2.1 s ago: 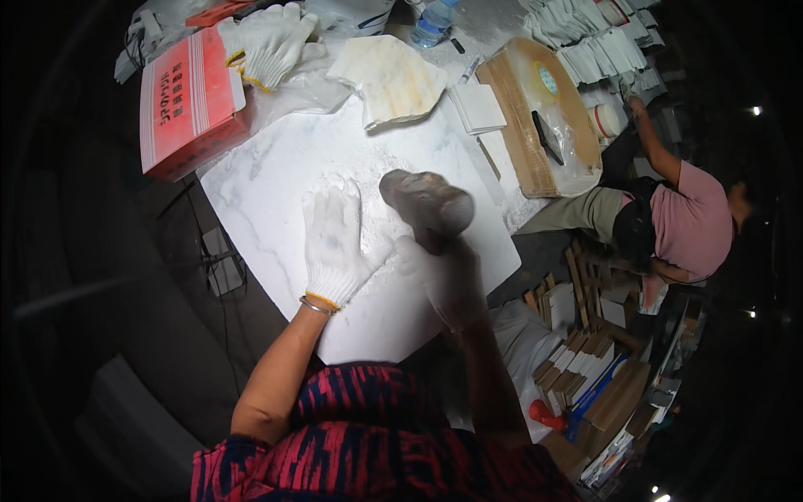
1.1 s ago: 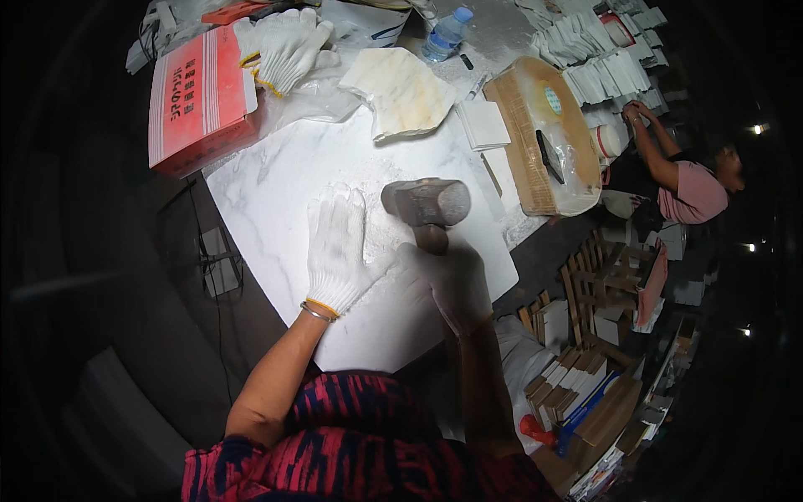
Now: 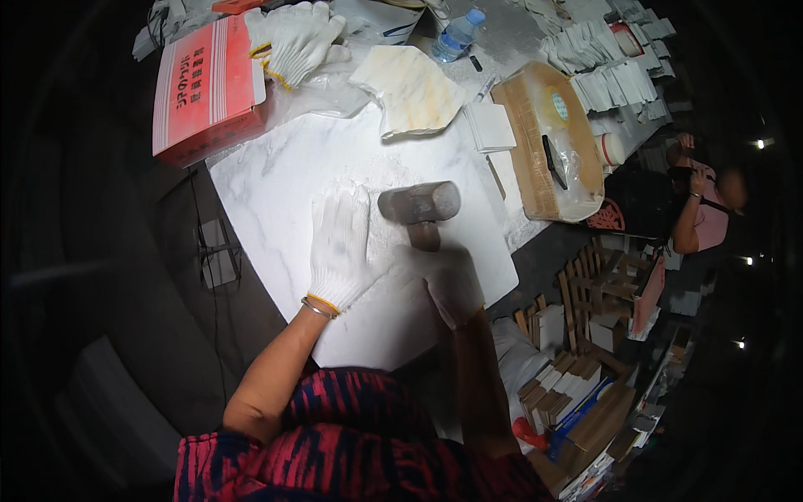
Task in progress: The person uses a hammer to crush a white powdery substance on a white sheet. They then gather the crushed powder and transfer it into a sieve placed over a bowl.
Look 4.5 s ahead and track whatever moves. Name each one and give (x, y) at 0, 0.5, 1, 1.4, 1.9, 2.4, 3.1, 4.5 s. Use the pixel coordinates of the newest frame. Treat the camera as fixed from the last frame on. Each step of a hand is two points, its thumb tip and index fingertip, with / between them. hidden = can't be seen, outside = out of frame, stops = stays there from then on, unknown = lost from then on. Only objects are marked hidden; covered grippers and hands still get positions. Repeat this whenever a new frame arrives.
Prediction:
hammer with wooden handle: (423, 230) (411, 238) (404, 241) (434, 231) (427, 208) (430, 234) (423, 232) (403, 241)
left hand: (386, 252)/(361, 195) (388, 256)/(360, 192) (387, 260)/(343, 196) (384, 255)/(339, 195) (386, 259)/(345, 197) stops
right hand: (401, 249)/(403, 251) (395, 255)/(399, 265) (391, 260)/(394, 265) (397, 247)/(405, 248) (403, 224)/(409, 225) (410, 248)/(411, 253) (393, 249)/(400, 251) (386, 250)/(402, 248)

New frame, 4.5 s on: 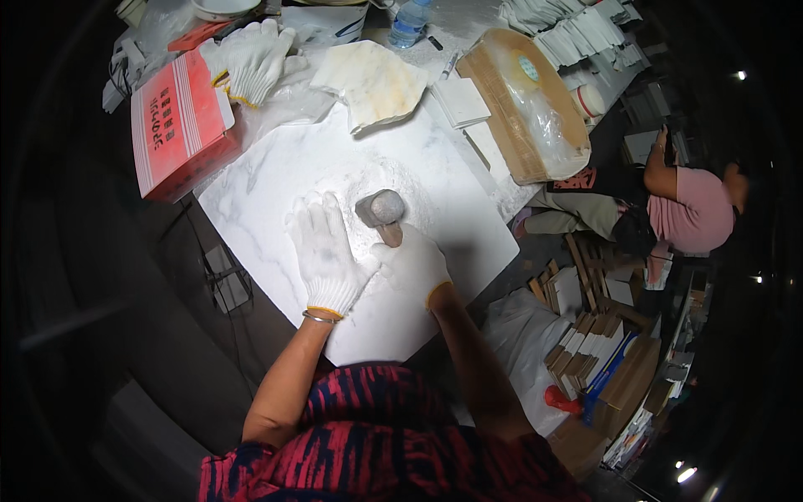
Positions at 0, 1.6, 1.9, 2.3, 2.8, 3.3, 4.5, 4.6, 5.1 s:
hammer with wooden handle: (389, 230) (445, 176) (445, 152) (436, 179) (442, 153) (448, 163) stops
left hand: (380, 248)/(328, 197) (371, 252)/(316, 200) (377, 254)/(319, 202) (378, 252)/(321, 201) (376, 254)/(319, 202) (380, 250)/(326, 198) (378, 253)/(341, 216) (383, 261)/(350, 223) (329, 225)/(311, 179)
right hand: (375, 242)/(391, 237) (428, 160)/(423, 165) (427, 144)/(431, 159) (419, 186)/(424, 195) (429, 163)/(447, 154) (409, 268)/(423, 243) (432, 267)/(441, 246) (432, 273)/(442, 255) (406, 274)/(418, 255)

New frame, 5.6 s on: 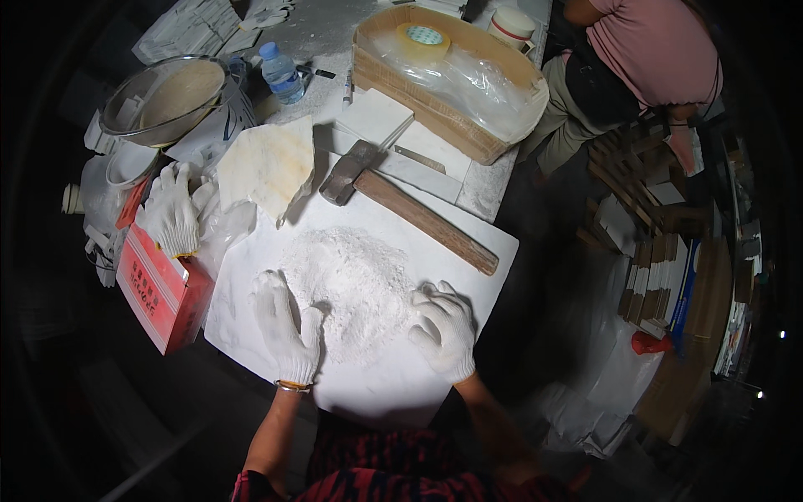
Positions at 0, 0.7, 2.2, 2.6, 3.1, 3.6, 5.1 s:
bunch of white work gloves: (172, 211) (172, 211) (172, 211) (172, 211) (177, 199) (128, 202) (127, 256)
small green box: hidden hidden hidden hidden hidden (185, 208) (146, 161)
pile of crushed white powder: (355, 286) (346, 291) (340, 314) (331, 309) (321, 303) stops
left hand: (315, 306)/(274, 275) (327, 265)/(313, 216) (339, 309)/(333, 261) (350, 293)/(351, 256) (194, 213)/(159, 195) (127, 218)/(121, 199) (155, 166)/(131, 158)
right hand: (407, 329)/(415, 303) (373, 259)/(366, 242) (373, 295)/(377, 272) (368, 273)/(369, 252) (359, 312)/(359, 290) (366, 321)/(367, 302) (343, 327)/(343, 303)

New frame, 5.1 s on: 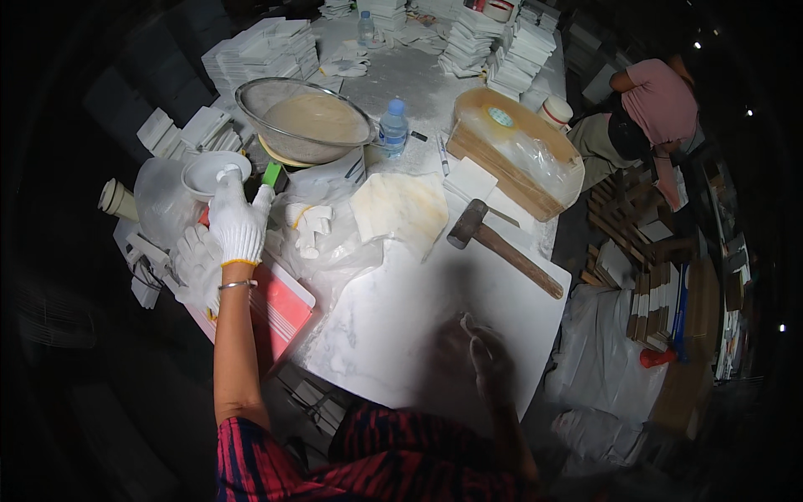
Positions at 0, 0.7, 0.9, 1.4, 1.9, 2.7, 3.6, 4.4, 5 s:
hammer with wooden handle: (493, 242) (493, 242) (493, 242) (493, 242) (493, 242) (486, 243) (515, 254) stops
single white work glove: (307, 226) (288, 217) (247, 207) (228, 250) stops
broken cream marble slab: (400, 211) (400, 211) (400, 211) (400, 211) (400, 211) (411, 213) (436, 218) (448, 215) (441, 212)
clear plastic bag with white powder: (333, 255) (333, 255) (333, 255) (333, 255) (333, 255) (333, 255) (333, 255) (333, 255) (314, 237)
left hand: (265, 184)/(235, 168) (282, 221)/(274, 225) (235, 220)/(229, 211) (229, 244)/(207, 239) (384, 244)/(382, 185) (373, 238)/(388, 185) (412, 250)/(405, 191) (431, 244)/(404, 187) (379, 250)/(351, 193)
right hand: (471, 342)/(470, 323) (469, 341)/(471, 319) (474, 342)/(478, 319) (467, 319)/(468, 302) (486, 310)/(488, 298) (495, 258)/(500, 240) (529, 288)/(530, 278) (489, 317)/(479, 306) (493, 335)/(485, 311)

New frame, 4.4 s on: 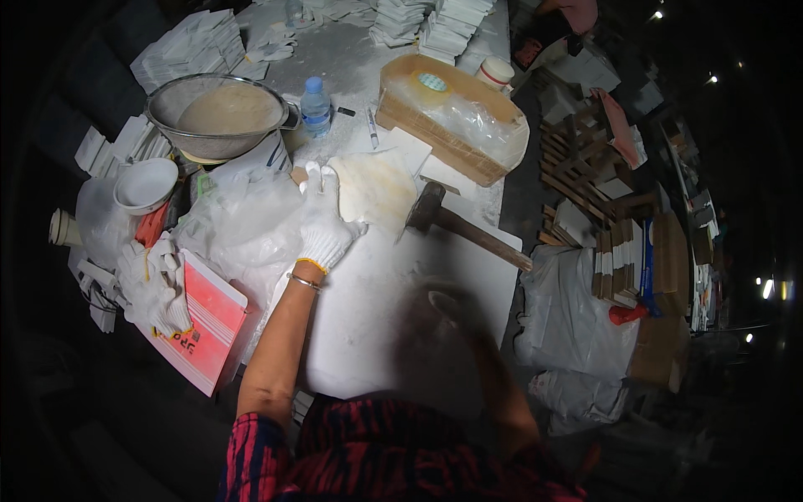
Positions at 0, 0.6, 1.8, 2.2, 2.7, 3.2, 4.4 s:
clear plastic bag with white powder: (241, 226) (227, 237) (241, 233) (252, 240) (256, 262) (253, 278) (256, 236)
left hand: (363, 223)/(327, 167) (305, 238)/(268, 182) (283, 216)/(234, 186) (286, 296)/(301, 267) (259, 388)/(261, 382) (245, 235)/(236, 205) (369, 206)/(362, 210)
right hand: (431, 294)/(420, 283) (436, 314)/(427, 288) (419, 305)/(417, 292) (415, 306)/(413, 296) (295, 377)/(282, 352) (310, 367)/(302, 350) (369, 210)/(367, 196)

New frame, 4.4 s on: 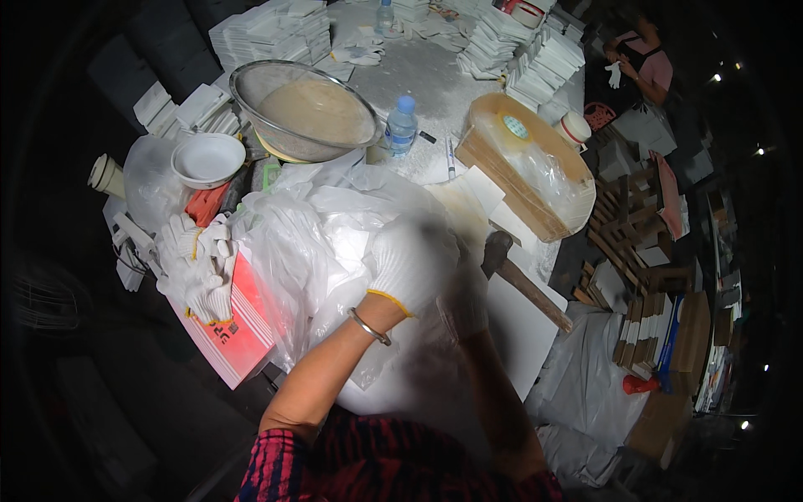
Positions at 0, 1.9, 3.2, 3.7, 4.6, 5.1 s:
clear plastic bag with white powder: (334, 255) (346, 263) (344, 281) (335, 275) stops
left hand: (443, 245)/(434, 247) (421, 374)/(422, 370) (273, 341)/(246, 338) (238, 306)/(224, 315) (275, 243)/(269, 219) (226, 239)/(226, 228)
right hand: (438, 247)/(437, 232) (376, 300)/(368, 273) (274, 369)/(263, 327) (282, 372)/(276, 326) (280, 392)/(266, 349) (279, 393)/(266, 351)

